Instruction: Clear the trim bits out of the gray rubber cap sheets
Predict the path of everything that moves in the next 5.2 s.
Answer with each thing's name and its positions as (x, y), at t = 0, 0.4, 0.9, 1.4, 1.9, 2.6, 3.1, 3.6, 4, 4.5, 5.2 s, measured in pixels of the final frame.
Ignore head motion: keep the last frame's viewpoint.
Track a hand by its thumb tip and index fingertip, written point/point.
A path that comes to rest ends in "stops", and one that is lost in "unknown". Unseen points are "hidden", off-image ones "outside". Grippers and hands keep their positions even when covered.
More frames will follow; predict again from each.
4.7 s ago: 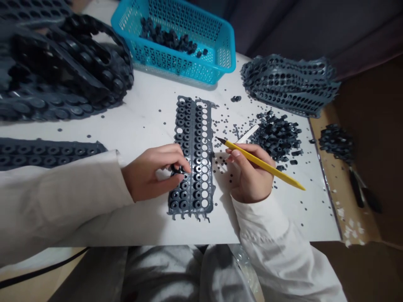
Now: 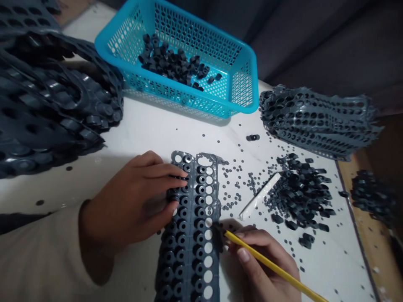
yellow craft knife: (277, 268) (277, 270) (276, 269) (276, 269) (276, 269) (277, 270) (282, 277) (288, 283) (287, 282) (290, 292) outside
handful of dark rubber caps: hidden hidden hidden hidden hidden hidden hidden hidden hidden (172, 184) (171, 194)
left hand: (173, 199)/(188, 186) (172, 197)/(189, 185) (172, 197)/(188, 187) (174, 199)/(190, 178) (173, 198)/(191, 174) (173, 199)/(190, 167) (174, 198)/(191, 165) (176, 201)/(197, 169) (175, 200)/(196, 167) (178, 190)/(183, 183) (182, 211)/(183, 190)
right hand: (236, 245)/(238, 241) (236, 245)/(238, 242) (236, 246)/(238, 242) (236, 245)/(238, 241) (236, 245)/(237, 241) (235, 245)/(238, 241) (235, 248)/(237, 243) (234, 247)/(236, 242) (234, 249)/(236, 243) (233, 251)/(234, 246) outside

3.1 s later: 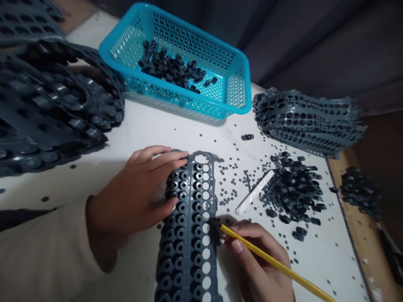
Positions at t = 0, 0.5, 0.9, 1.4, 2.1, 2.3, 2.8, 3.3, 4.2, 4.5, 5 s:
yellow craft knife: (274, 263) (279, 268) (278, 267) (281, 275) outside outside outside outside (273, 203) (259, 188) (263, 189)
handful of dark rubber caps: hidden hidden hidden (172, 180) (170, 190) (169, 196) (170, 299) outside (182, 177) (187, 166) (183, 165)
left hand: (173, 194)/(189, 163) (175, 196)/(195, 166) (174, 196)/(194, 164) (177, 185)/(182, 179) (181, 205)/(182, 186) (183, 214)/(181, 191) outside outside (198, 194)/(202, 182) (199, 174)/(200, 167) (197, 167)/(198, 169)
right hand: (231, 239)/(233, 235) (230, 238)/(232, 234) (230, 240)/(232, 235) (229, 241)/(230, 237) outside (247, 293)/(245, 287) (234, 299)/(242, 300) outside (235, 190)/(236, 190) (224, 175)/(225, 176) (225, 173)/(226, 176)

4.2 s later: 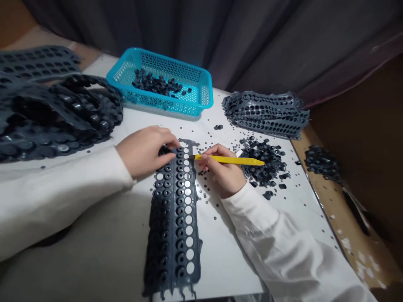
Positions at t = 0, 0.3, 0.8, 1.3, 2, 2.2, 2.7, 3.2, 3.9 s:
yellow craft knife: (227, 159) (220, 154) (222, 153) (222, 153) (222, 156) (223, 157) (224, 159) (224, 159) (233, 156)
left hand: (177, 160)/(180, 156) (179, 152)/(181, 149) (178, 148)/(180, 151) (176, 148)/(182, 148) (181, 153)/(182, 155) (181, 152)/(181, 155) (177, 157)/(183, 155) (180, 159)/(182, 161) (182, 143)/(180, 144)
right hand: (201, 155)/(205, 158) (196, 149)/(198, 151) (197, 148)/(199, 151) (197, 149)/(199, 151) (196, 154)/(199, 157) (197, 155)/(200, 157) (196, 160)/(200, 162) (196, 161)/(200, 163) (208, 147)/(208, 146)

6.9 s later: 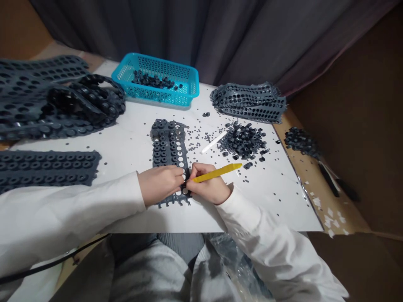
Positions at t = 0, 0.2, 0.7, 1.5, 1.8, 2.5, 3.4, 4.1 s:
yellow craft knife: (216, 174) (216, 174) (217, 168) (212, 162) stops
handful of dark rubber caps: hidden hidden (166, 162) (167, 168) (164, 166) (158, 160) hidden (156, 150)
left hand: (180, 185)/(177, 189) (179, 180)/(177, 187) (173, 157)/(172, 163) (179, 178)/(178, 175) (179, 179)/(177, 182) (168, 154)/(172, 153) (181, 176)/(179, 174) (173, 154)/(171, 154)
right hand: (188, 184)/(194, 182) (187, 185)/(193, 182) (189, 176)/(195, 174) (185, 177)/(192, 173) (186, 177)/(192, 173) (186, 171)/(192, 168) stops

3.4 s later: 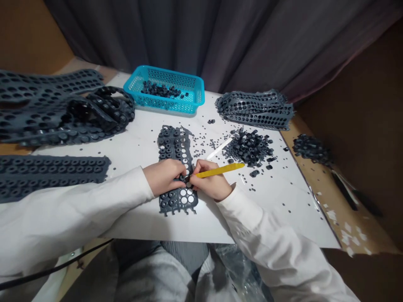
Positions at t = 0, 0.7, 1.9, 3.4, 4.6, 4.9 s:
yellow craft knife: (218, 171) (218, 171) (246, 150) (211, 170) stops
handful of dark rubber caps: hidden (163, 156) (162, 99) hidden hidden hidden
left hand: (186, 183)/(184, 181) (179, 161)/(177, 161) (169, 96)/(173, 88) (180, 186)/(182, 181) (182, 167)/(183, 167) (182, 167)/(184, 167)
right hand: (191, 179)/(197, 176) (191, 179)/(196, 177) (247, 140)/(257, 141) (192, 171)/(191, 179) stops

